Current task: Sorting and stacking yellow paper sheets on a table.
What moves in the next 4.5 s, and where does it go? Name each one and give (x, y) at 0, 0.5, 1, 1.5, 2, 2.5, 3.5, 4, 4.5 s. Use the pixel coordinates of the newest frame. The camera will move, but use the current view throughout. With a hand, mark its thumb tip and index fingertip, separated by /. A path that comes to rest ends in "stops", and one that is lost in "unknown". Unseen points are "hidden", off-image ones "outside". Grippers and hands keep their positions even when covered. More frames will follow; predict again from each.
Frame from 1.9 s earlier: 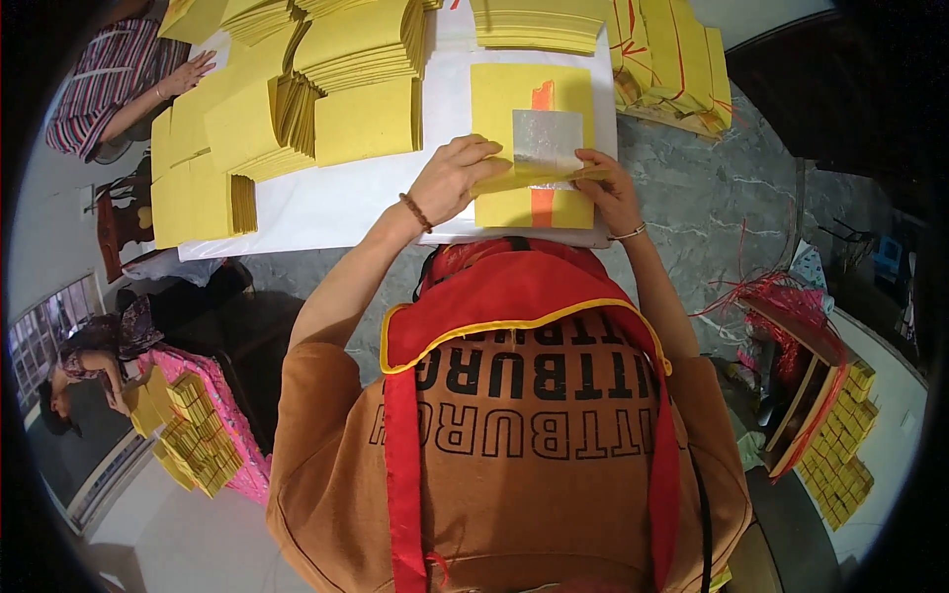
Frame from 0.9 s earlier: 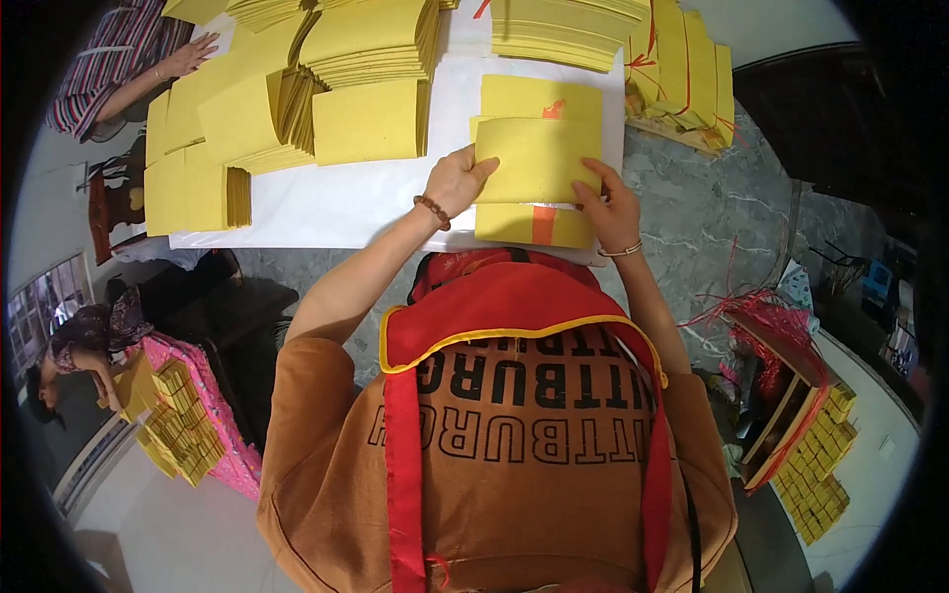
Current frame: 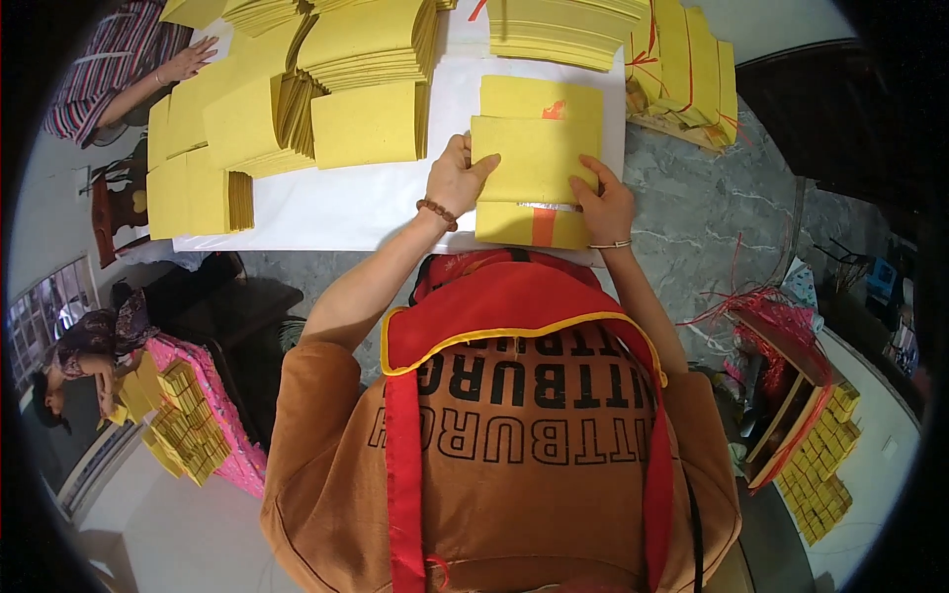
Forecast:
bunch of yellow paper sheets with silver foil: (535, 160) (534, 159) (538, 161) (537, 165) (444, 153) (377, 124) stops
left hand: (494, 157)/(484, 151) (553, 186)/(561, 152) (544, 190)/(555, 153) (548, 202)/(565, 167) (452, 168)/(476, 137) (382, 150)/(400, 115) (496, 206)/(498, 158) (524, 227)/(529, 210) (515, 206)/(518, 205)
right hand: (573, 180)/(580, 160) (573, 179)/(580, 159) (539, 232)/(556, 187) (605, 180)/(606, 151) (663, 168)/(654, 142) (623, 176)/(608, 160) (579, 200)/(578, 189) (594, 191)/(580, 191) (601, 184)/(583, 183)

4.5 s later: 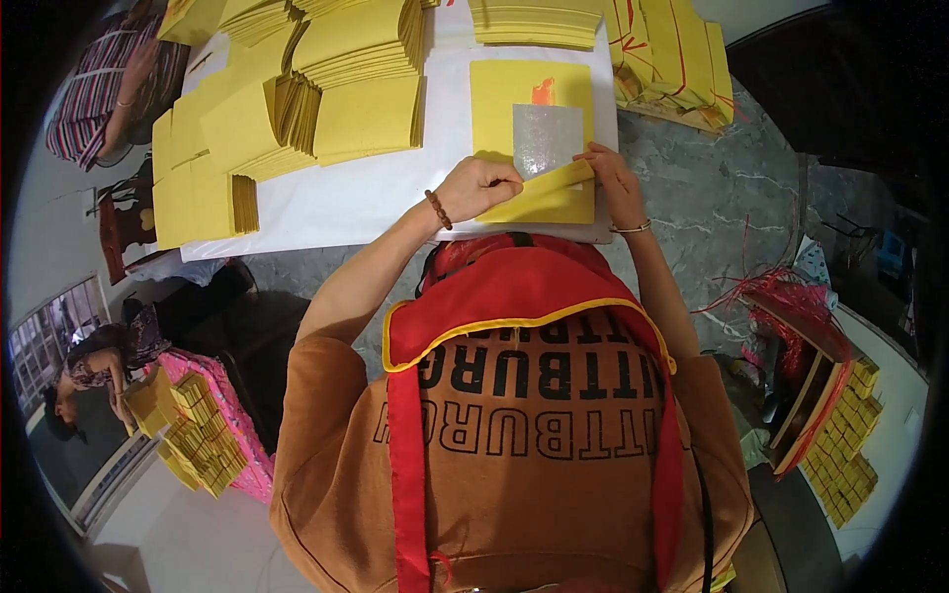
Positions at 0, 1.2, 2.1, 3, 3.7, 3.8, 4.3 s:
bunch of yellow paper sheets with silver foil: (534, 133) (534, 161) (535, 134) (533, 133) (543, 134) (540, 135) (371, 112)
left hand: (514, 188)/(517, 187) (479, 199)/(500, 185) (494, 142)/(486, 144) (546, 171)/(548, 134) (551, 179)/(562, 141) (556, 170)/(563, 136) (378, 135)/(384, 99)
right hand: (598, 161)/(580, 162) (588, 212)/(587, 199) (577, 148)/(587, 122) (551, 212)/(557, 171) (574, 194)/(580, 160) (594, 179)/(594, 151) (630, 160)/(621, 149)

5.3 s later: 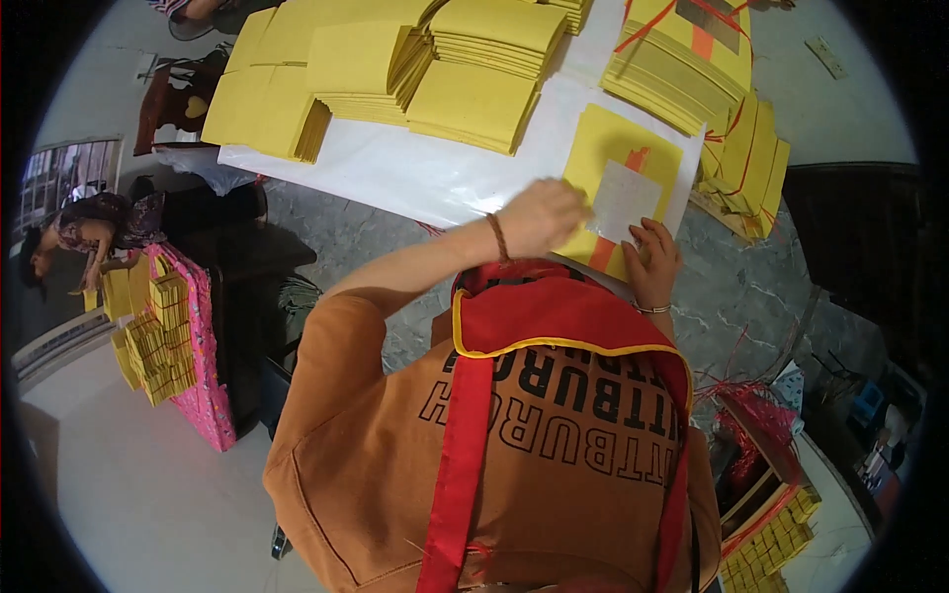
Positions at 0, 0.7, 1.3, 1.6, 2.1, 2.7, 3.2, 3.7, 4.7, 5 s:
left hand: (570, 233)/(591, 214) (584, 220)/(577, 219) (569, 256)/(598, 251) (566, 257)/(599, 245) (579, 234)/(594, 226) (581, 247)/(596, 236) (561, 225)/(586, 181) (577, 225)/(594, 179) (579, 175)/(569, 171) (582, 169)/(561, 171)
right hand: (625, 247)/(633, 230) (657, 237)/(638, 230) (628, 254)/(632, 233) (633, 247)/(635, 231) (633, 244)/(639, 225) (637, 243)/(638, 226) (629, 243)/(635, 232) (633, 239)/(638, 226) (649, 219)/(662, 205) (646, 214)/(662, 199)

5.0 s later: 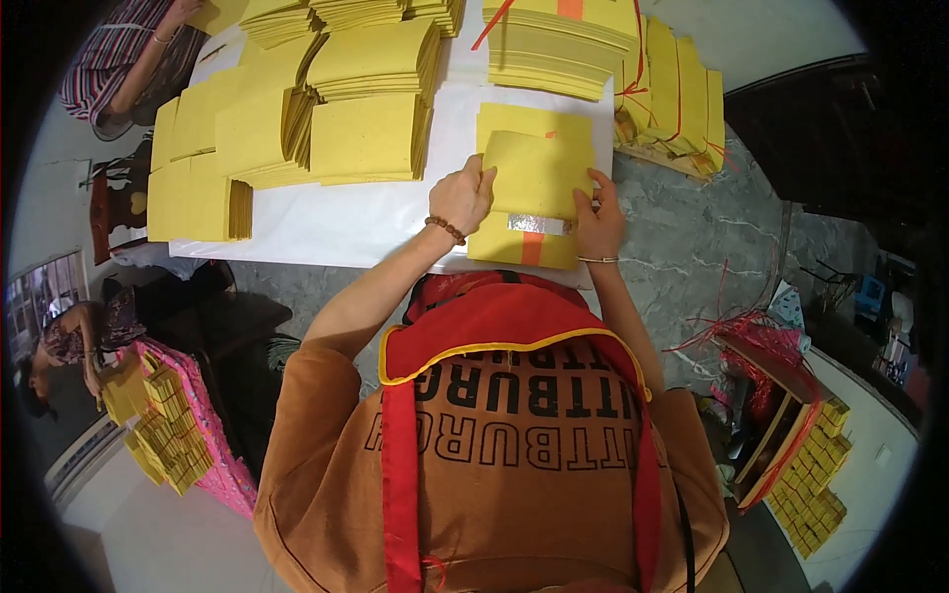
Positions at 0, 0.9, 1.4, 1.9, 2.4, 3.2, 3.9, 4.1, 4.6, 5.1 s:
bunch of yellow paper sheets with silver foil: (538, 173) (534, 173) (533, 172) (535, 149) (373, 142) (372, 140) (363, 134) stops
bunch of yellow paper sheets with silver foil: hidden hidden hidden (539, 182) (539, 182) (539, 182) (529, 174) (530, 174) (533, 170) (528, 198)
left hand: (495, 169)/(477, 178) (547, 206)/(552, 177) (523, 203)/(537, 166) (538, 184)/(545, 168) (362, 169)/(379, 137) (364, 173)/(385, 137) (510, 237)/(506, 228) (508, 223)/(503, 221) (487, 210)/(503, 180) (486, 229)/(483, 216)
right hand: (575, 194)/(588, 173) (576, 197)/(577, 187) (528, 222)/(550, 182) (627, 202)/(623, 186) (617, 198)/(614, 186) (610, 207)/(608, 194) (581, 211)/(575, 202) (583, 212)/(577, 204) (570, 222)/(577, 206) (560, 230)/(564, 216)

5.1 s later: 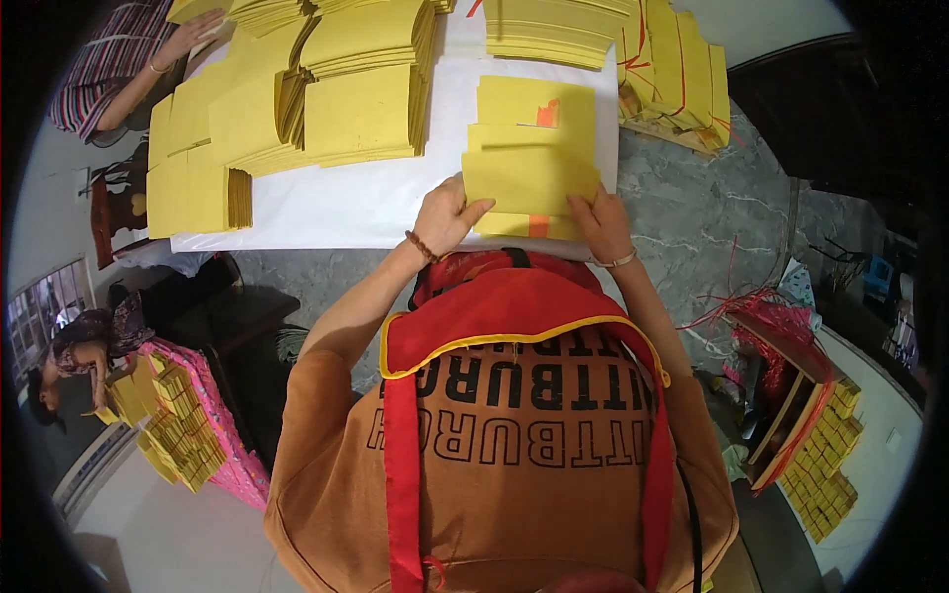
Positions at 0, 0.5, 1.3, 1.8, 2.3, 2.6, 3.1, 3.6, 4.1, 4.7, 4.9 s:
bunch of yellow paper sheets with silver foil: (532, 172) (531, 169) (530, 165) (528, 168) (538, 151) (533, 150) (367, 122) (374, 118) (362, 112) stops
left hand: (491, 203)/(487, 190) (485, 184)/(474, 172) (534, 184)/(526, 140) (530, 190)/(537, 156) (524, 211)/(536, 166) (546, 177)/(546, 159) (363, 147)/(380, 113) (374, 155)/(385, 111) (512, 231)/(531, 200) (515, 213)/(513, 210) (514, 212)/(511, 211)
right hand: (567, 202)/(570, 189) (566, 176)/(574, 156) (565, 172)/(570, 166) (521, 195)/(529, 156) (538, 188)/(548, 144) (613, 148)/(630, 122) (632, 181)/(638, 168) (608, 179)/(614, 161) (572, 194)/(572, 176) (577, 184)/(572, 174) (580, 181)/(571, 175)

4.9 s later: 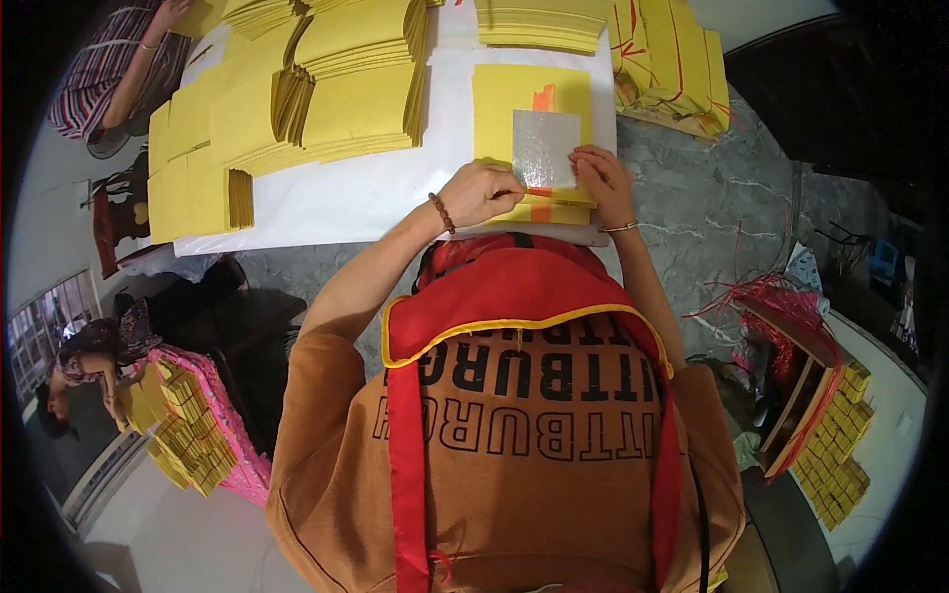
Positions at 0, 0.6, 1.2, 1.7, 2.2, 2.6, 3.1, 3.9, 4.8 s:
bunch of yellow paper sheets with silver foil: (534, 136) (537, 136) (538, 157) (534, 157) (536, 150) (543, 150) (545, 146) (486, 100) (376, 108)
left hand: (515, 197)/(513, 197) (501, 206)/(513, 161) (490, 186)/(488, 179) (491, 163)/(482, 159) (557, 182)/(561, 140) (554, 185)/(556, 147) (540, 189)/(549, 156) (432, 133)/(447, 95) (375, 146)/(376, 102)
right hand: (581, 165)/(572, 160) (577, 187)/(573, 169) (583, 201)/(583, 193) (575, 169)/(580, 148) (577, 159)/(584, 135) (542, 180)/(557, 139) (543, 174)/(557, 135) (632, 152)/(629, 138) (613, 159)/(611, 147)

